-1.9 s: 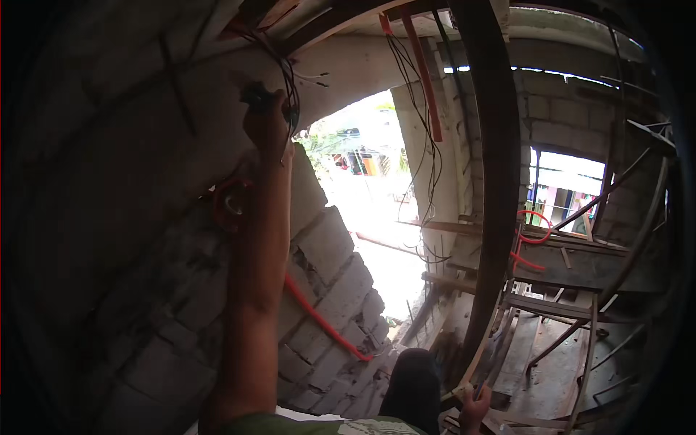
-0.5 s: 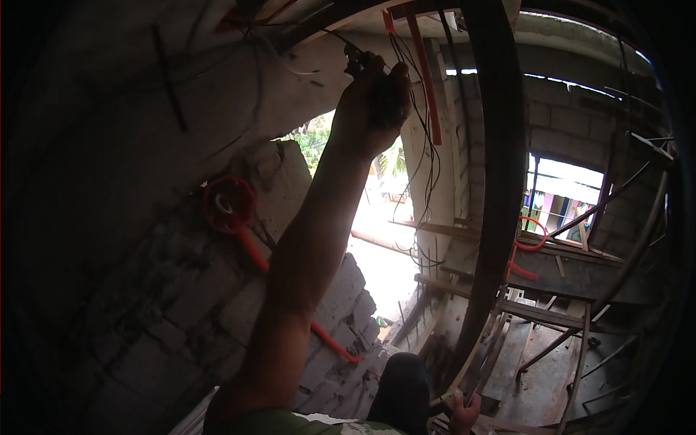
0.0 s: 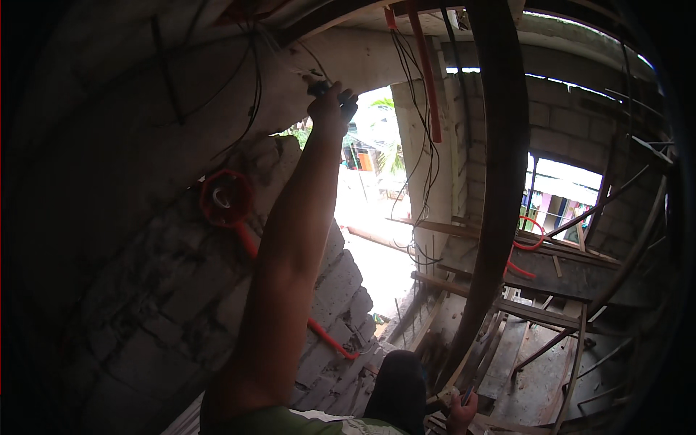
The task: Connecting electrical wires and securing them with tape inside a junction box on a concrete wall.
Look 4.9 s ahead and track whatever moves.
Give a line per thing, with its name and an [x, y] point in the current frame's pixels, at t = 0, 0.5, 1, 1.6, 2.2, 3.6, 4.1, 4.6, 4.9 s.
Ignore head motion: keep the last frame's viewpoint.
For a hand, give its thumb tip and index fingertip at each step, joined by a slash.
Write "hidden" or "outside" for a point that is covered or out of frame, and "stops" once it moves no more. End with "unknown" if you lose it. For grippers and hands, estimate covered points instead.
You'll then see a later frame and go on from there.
blue-handled cutting pliers: [328, 94] [337, 232] [440, 401] [446, 396] [440, 404] [444, 397] stops
bunch of black electrical wires: [259, 76] [255, 82] [255, 82] [255, 82] [255, 82] [239, 86] [232, 98] [235, 99] [228, 95]
left hand: [341, 83]/[340, 89] [328, 217]/[341, 224] [436, 386]/[441, 406] [442, 386]/[444, 399] [429, 313]/[432, 290] [235, 74]/[245, 72] [215, 131]/[232, 122] [222, 145]/[235, 138] [211, 152]/[218, 151]
right hand: [456, 394]/[461, 397] [454, 392]/[458, 394] [458, 401]/[454, 388] [432, 400]/[449, 384] [444, 395]/[451, 390] [447, 388]/[452, 386] [455, 384]/[452, 384] stops

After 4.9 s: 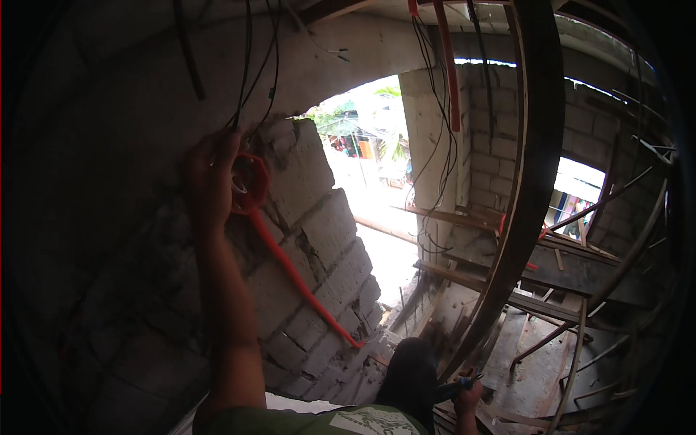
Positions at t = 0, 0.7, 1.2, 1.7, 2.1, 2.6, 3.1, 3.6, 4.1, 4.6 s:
bunch of black electrical wires: [257, 71] [250, 69] [261, 72] [250, 75] [245, 77] [246, 76] [250, 75] [256, 71] [265, 80] [279, 82]
left hand: [232, 133]/[238, 132] [210, 146]/[212, 141] [228, 144]/[232, 136] [219, 150]/[224, 142] [187, 158]/[191, 151] [191, 157]/[195, 147] [189, 158]/[198, 145] [189, 160]/[190, 147] [227, 170]/[222, 158] [273, 160]/[287, 139]

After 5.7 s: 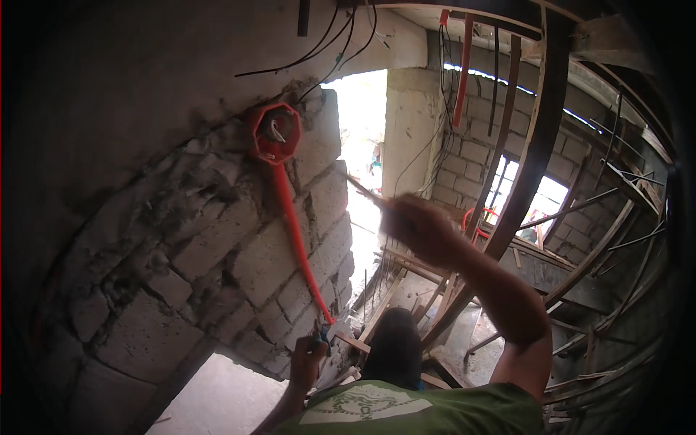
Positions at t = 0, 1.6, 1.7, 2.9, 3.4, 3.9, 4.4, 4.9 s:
blue-handled cutting pliers: [321, 337] [345, 357] [345, 357] [343, 345] [310, 180] [337, 120] [331, 112] [336, 116]
orange-handled long-nose pliers: [375, 199] [379, 31] [380, 32] [387, 40] [419, 28] [417, 30] [415, 30] [421, 29]
bunch of black electrical wires: [339, 41] [339, 41] [339, 41] [337, 35] [349, 35] [358, 29] [354, 21] [364, 25]
left hand: [324, 346]/[319, 343] [344, 363]/[347, 364] [344, 363]/[347, 364] [342, 350]/[345, 347] [291, 187]/[328, 160] [303, 135]/[355, 109] [294, 125]/[356, 96] [296, 119]/[361, 93]
right hand: [385, 230]/[388, 221] [378, 56]/[396, 50] [375, 56]/[394, 50] [380, 59]/[392, 67] [423, 47]/[432, 53] [419, 50]/[427, 54] stops

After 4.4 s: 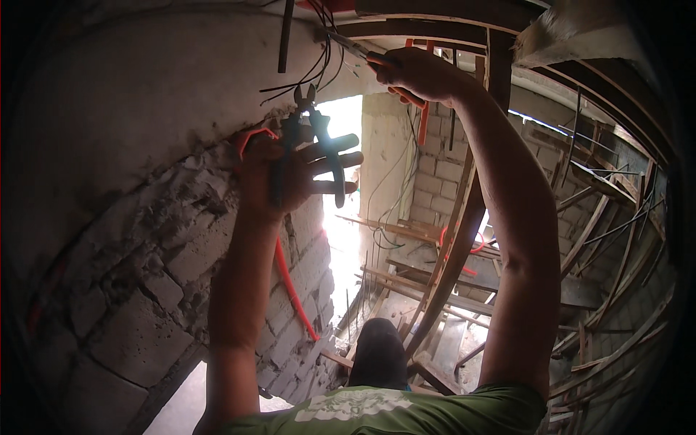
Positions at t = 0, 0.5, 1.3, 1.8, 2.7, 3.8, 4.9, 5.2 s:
blue-handled cutting pliers: [306, 133] [308, 137] [309, 117] [343, 113] [359, 111] [363, 108] [334, 111] [346, 110]
orange-handled long-nose pliers: [378, 60] [383, 58] [379, 85] [396, 109] [397, 97] [378, 105] [421, 118] [424, 121]
bunch of black electrical wires: [326, 54] [335, 58] [327, 58] [328, 59] [331, 53] [326, 66] stops
left hand: [276, 144]/[325, 119] [278, 139]/[329, 117] [308, 112]/[328, 110] [343, 111]/[355, 115] [347, 116]/[364, 113] [376, 123]/[369, 132] [337, 119]/[335, 126] [344, 118]/[341, 123]
right hand: [378, 76]/[387, 84] [380, 76]/[389, 83] [383, 109]/[392, 105] [413, 140]/[413, 117] [422, 127]/[412, 99] [384, 148]/[385, 121] [435, 156]/[427, 147] [432, 156]/[422, 145]

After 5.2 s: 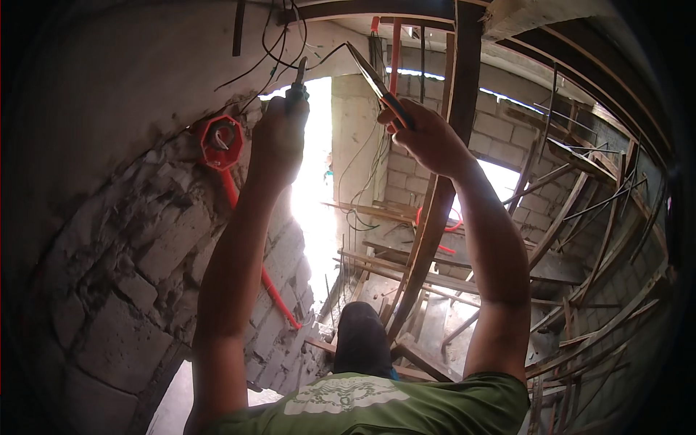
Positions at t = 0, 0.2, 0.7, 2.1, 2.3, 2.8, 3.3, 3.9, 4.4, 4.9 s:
blue-handled cutting pliers: [298, 89] [300, 91] [314, 81] [355, 317] [364, 337] [369, 345] [365, 349] stops
orange-handled long-nose pliers: [386, 97] [384, 97] [337, 153] [365, 361] [365, 375] [369, 372] [385, 373] stops
bunch of black electrical wires: [283, 52] [284, 52] [281, 53] hidden hidden hidden [268, 57] [268, 54] [262, 56] [273, 48]
left hand: [301, 99]/[300, 105] [302, 100]/[303, 108] [327, 88]/[315, 100] [357, 318]/[351, 330] [367, 343]/[358, 339] [367, 348]/[369, 340] [330, 269]/[325, 257] [243, 84]/[239, 76] [248, 96]/[247, 88] [285, 87]/[269, 74]
right hand: [397, 134]/[386, 123] [395, 132]/[385, 124] [333, 198]/[333, 184] [371, 371]/[374, 363] [369, 382]/[376, 378] [378, 381]/[379, 372] [385, 332]/[392, 325] [304, 82]/[306, 68] [324, 29]/[332, 15] [325, 33]/[322, 38]

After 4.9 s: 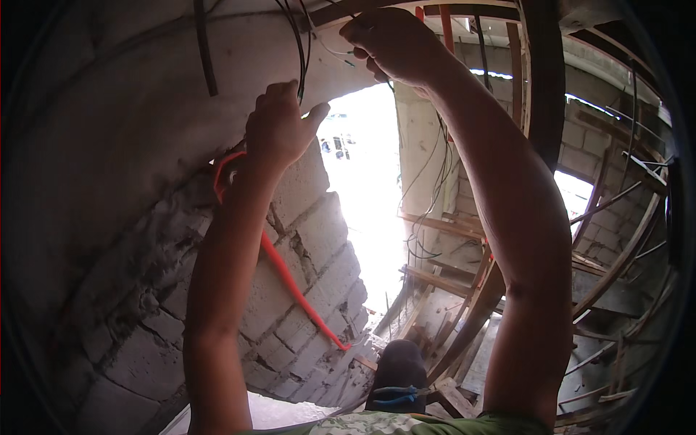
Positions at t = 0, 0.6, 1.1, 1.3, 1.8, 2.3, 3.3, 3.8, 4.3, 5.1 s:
bunch of black electrical wires: [303, 60] [296, 75] [297, 68] [299, 74] [320, 77] [284, 53] [285, 56] [296, 54] [282, 37] [287, 76]
left hand: [313, 109]/[294, 94] [304, 65]/[317, 66] [311, 65]/[322, 75] [302, 68]/[315, 76] [263, 78]/[261, 56] [266, 49]/[265, 29] [329, 133]/[345, 89] [326, 167]/[333, 123] [285, 37]/[276, 17] [299, 98]/[301, 110]
right hand: [344, 38]/[343, 44] [329, 54]/[320, 49] [317, 63]/[305, 52] [317, 56]/[304, 45] [331, 36]/[341, 37] [329, 52]/[335, 48] [329, 60]/[318, 60] [346, 74]/[347, 73] [335, 36]/[356, 70] [322, 56]/[312, 50]

